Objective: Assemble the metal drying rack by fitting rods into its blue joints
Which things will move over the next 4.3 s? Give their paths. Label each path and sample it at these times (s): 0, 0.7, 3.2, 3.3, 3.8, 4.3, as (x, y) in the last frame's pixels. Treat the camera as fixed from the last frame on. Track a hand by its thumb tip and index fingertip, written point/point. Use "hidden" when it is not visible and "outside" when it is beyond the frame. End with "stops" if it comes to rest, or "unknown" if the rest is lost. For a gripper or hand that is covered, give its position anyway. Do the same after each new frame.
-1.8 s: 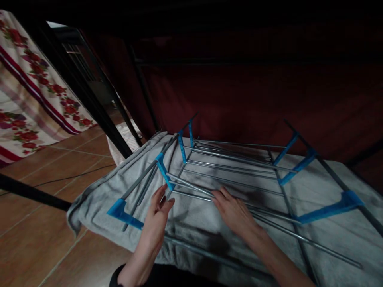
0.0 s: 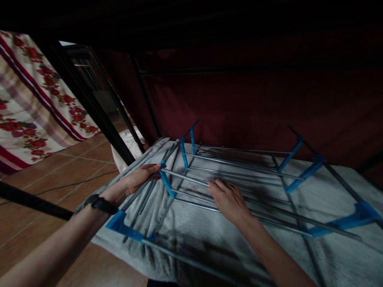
metal drying rack with blue joints: (233, 199) (233, 199) (251, 183) (251, 183) (236, 185) (236, 185)
silver metal rod: (242, 197) (241, 202) (220, 181) (220, 182) (218, 181) (217, 181)
left hand: (165, 165)/(165, 169) (163, 164)/(166, 168) (340, 208)/(347, 212) (341, 210)/(348, 214) (344, 212)/(350, 216) (341, 212)/(337, 217)

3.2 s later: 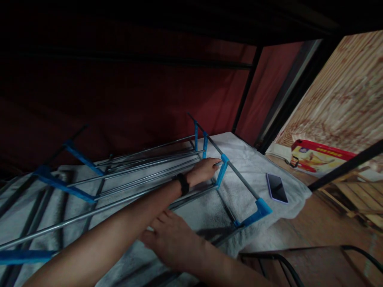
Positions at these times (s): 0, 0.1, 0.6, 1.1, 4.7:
metal drying rack with blue joints: (159, 183) (159, 183) (160, 187) (159, 187) (159, 195)
silver metal rod: (135, 197) (136, 198) (133, 198) (132, 199) (156, 201)
left hand: (218, 167)/(222, 167) (218, 168)/(223, 168) (219, 168)/(224, 168) (218, 169)/(219, 173) (199, 153)/(201, 155)

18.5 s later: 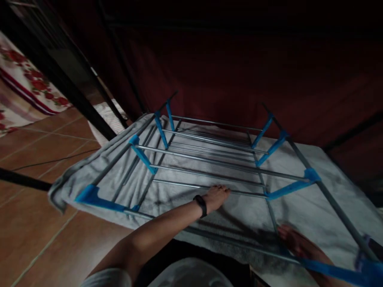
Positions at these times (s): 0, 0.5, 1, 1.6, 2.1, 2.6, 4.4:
left hand: (222, 195)/(229, 194) (221, 188)/(222, 188) (209, 197)/(212, 192) (113, 188)/(113, 186) (152, 176)/(155, 175) (153, 178)/(156, 178) (160, 179)/(157, 178)

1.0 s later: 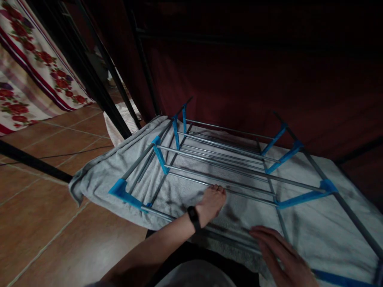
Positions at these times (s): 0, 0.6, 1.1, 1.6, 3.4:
left hand: (220, 200)/(223, 196) (133, 183)/(132, 182) (165, 175)/(167, 175) (166, 177)/(168, 177) (172, 179)/(168, 177)
right hand: (262, 252)/(250, 238) (190, 184)/(187, 177) (185, 180)/(184, 179) (186, 181)/(185, 181) (186, 183)/(185, 182)

